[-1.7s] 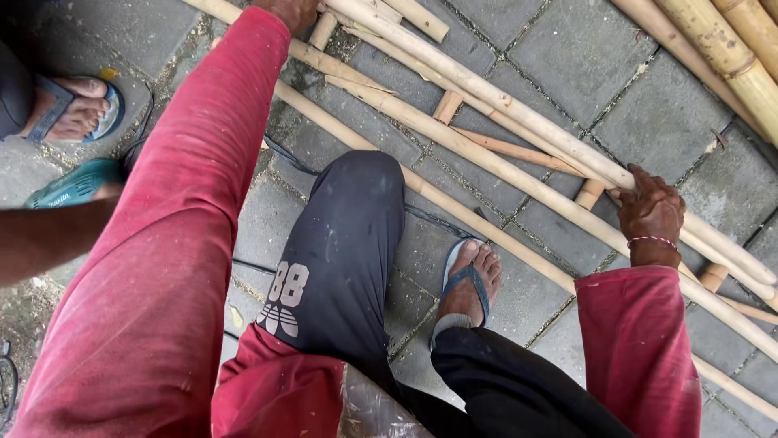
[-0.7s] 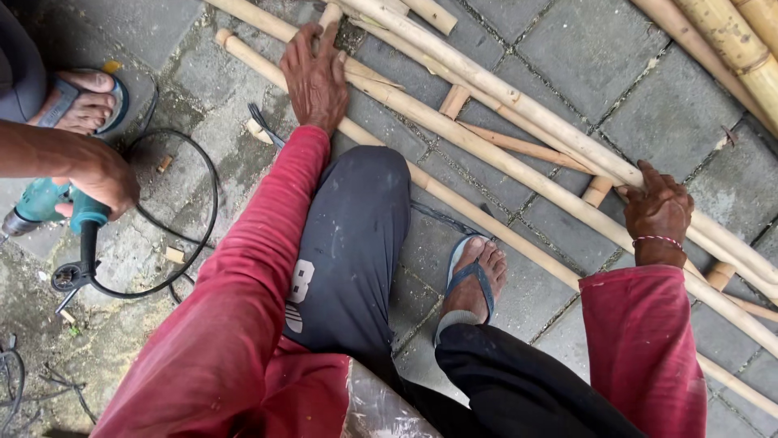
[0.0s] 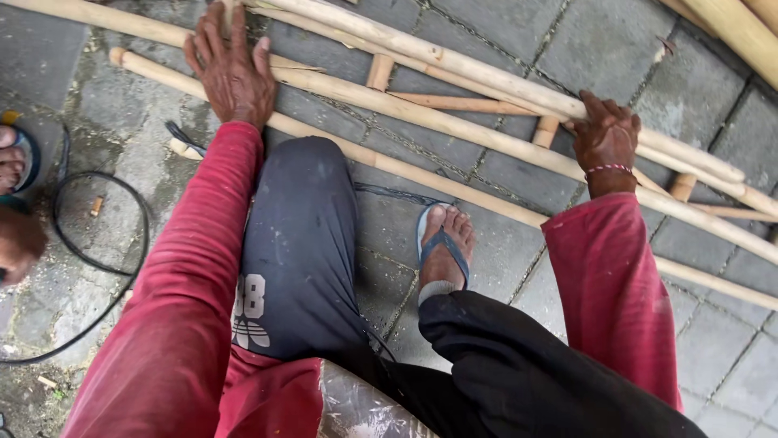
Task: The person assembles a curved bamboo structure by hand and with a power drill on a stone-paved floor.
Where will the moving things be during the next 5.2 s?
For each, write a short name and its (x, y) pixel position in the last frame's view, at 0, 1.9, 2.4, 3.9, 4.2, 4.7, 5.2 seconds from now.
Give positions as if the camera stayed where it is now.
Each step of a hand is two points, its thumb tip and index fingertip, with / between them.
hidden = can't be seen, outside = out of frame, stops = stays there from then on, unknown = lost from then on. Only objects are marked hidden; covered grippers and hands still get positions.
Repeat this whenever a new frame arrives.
long pale bamboo pole: (435, 55) (431, 61) (428, 61) (403, 73) (425, 69) (425, 83) (422, 75)
left hand: (263, 38)/(240, 3) (332, 24)/outside (297, 14)/outside (251, 29)/(250, 39) (273, 20)/outside (282, 36)/(263, 12) (280, 27)/(259, 5)
right hand: (566, 123)/(579, 91) (564, 127)/(576, 93) (573, 135)/(579, 100) (550, 140)/(569, 103) (569, 139)/(575, 108) (571, 148)/(573, 129) (566, 137)/(576, 113)

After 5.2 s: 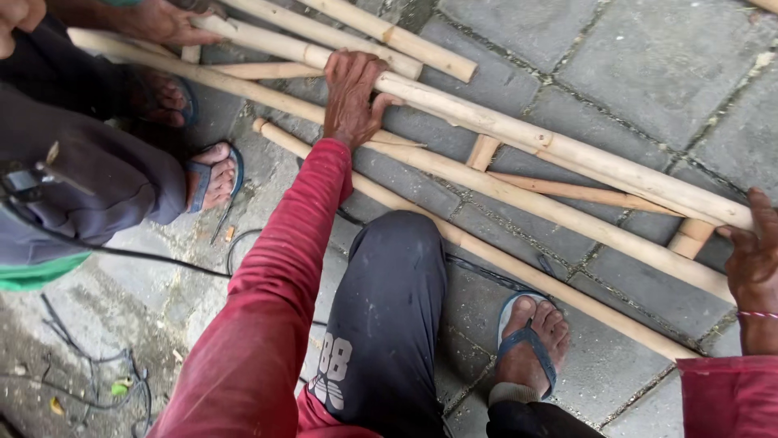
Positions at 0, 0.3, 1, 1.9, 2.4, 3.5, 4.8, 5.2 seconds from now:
long pale bamboo pole: (543, 141) (568, 169) (516, 140) (550, 153) (549, 144) (556, 139) stops
left hand: (404, 98)/(389, 76) (429, 102)/(429, 75) (377, 94)/(361, 77) (413, 107)/(400, 82) (468, 158)/(470, 115) (546, 144)/(551, 132) (541, 143)/(545, 138) (539, 144)/(547, 135)
right hand: (730, 222)/(752, 195) (752, 276)/(777, 240) (706, 226)/(725, 190) (736, 234)/(753, 209) (722, 232)/(750, 205) (726, 231)/(755, 198) stops

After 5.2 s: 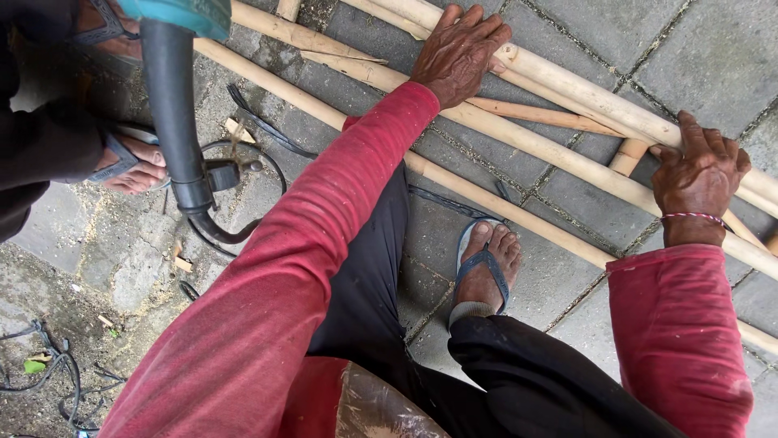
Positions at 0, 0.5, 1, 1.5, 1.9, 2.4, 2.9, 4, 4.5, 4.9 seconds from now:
long pale bamboo pole: (511, 57) (511, 57) (510, 55) (509, 54) (509, 54) (509, 54) (509, 53) (496, 47) stops
left hand: (496, 57)/(504, 45) (497, 58)/(503, 48) (494, 58)/(506, 46) (498, 61)/(508, 47) (497, 61)/(510, 44) (495, 62)/(510, 42) (494, 63)/(511, 40) (489, 164)/(499, 132) (493, 158)/(496, 128) (499, 138)/(507, 82)

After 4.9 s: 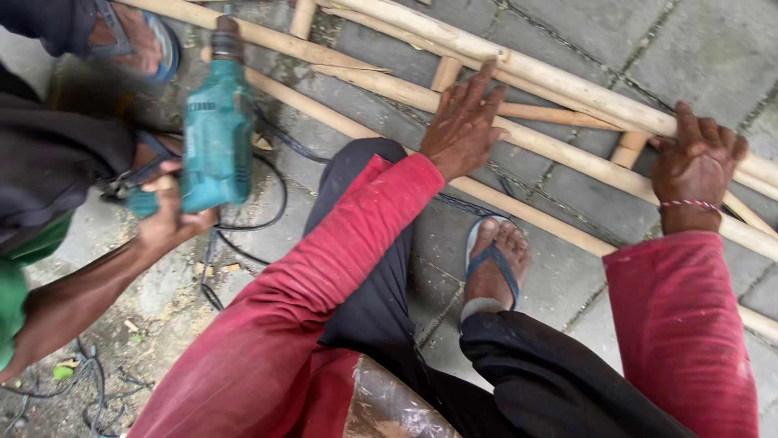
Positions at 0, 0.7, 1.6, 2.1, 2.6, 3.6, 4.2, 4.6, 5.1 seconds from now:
long pale bamboo pole: (502, 57) (502, 63) (506, 53) (513, 57) (510, 58) (525, 59) (487, 50) (516, 65) (513, 61)
left hand: (504, 141)/(507, 88) (458, 50)/(437, 17) (465, 51)/(444, 15) (462, 53)/(443, 13) (461, 53)/(444, 12) (469, 47)/(464, 8) (441, 59)/(435, 27) (482, 74)/(483, 32) (488, 73)/(490, 30)
right hand: (656, 142)/(679, 106) (663, 143)/(684, 106) (664, 135)/(687, 97) (663, 137)/(686, 99) (666, 143)/(688, 106) (690, 129)/(715, 89) (646, 128)/(668, 80) (673, 150)/(693, 111) (669, 147)/(693, 106)

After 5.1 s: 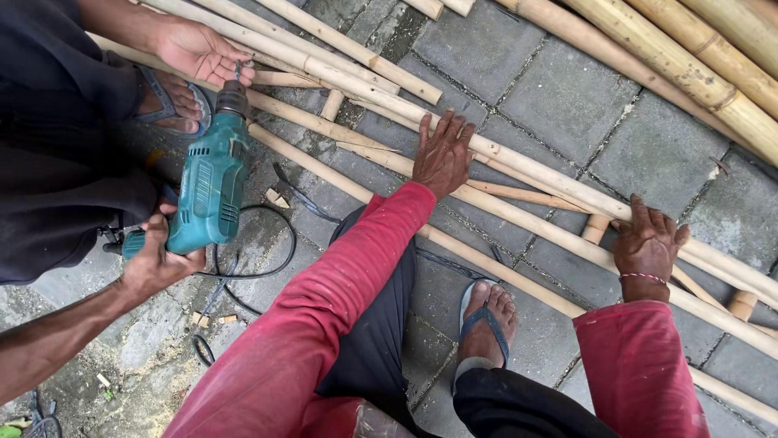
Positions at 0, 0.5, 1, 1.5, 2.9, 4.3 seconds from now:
left hand: (475, 158)/(477, 126) (476, 158)/(477, 126) (476, 158)/(477, 126) (474, 149)/(469, 116) (310, 59)/(312, 64) (303, 85)/(312, 45)

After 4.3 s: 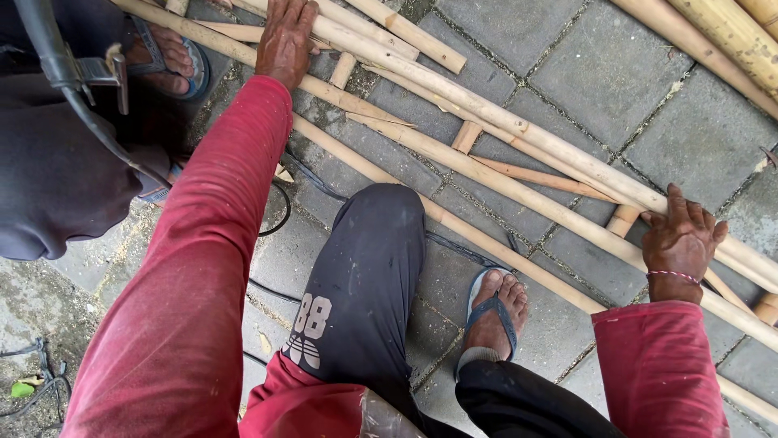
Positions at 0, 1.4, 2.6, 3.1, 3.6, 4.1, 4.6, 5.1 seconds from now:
long pale bamboo pole: (520, 128) (520, 129) (521, 128) (521, 129) (521, 131) (522, 130) (539, 138) (546, 138)
right hand: (653, 224)/(670, 189) (653, 224)/(670, 189) (652, 222)/(671, 188) (652, 220)/(671, 187) (651, 219)/(670, 187) (652, 220)/(673, 187) (662, 230)/(684, 196) (654, 203)/(687, 170)

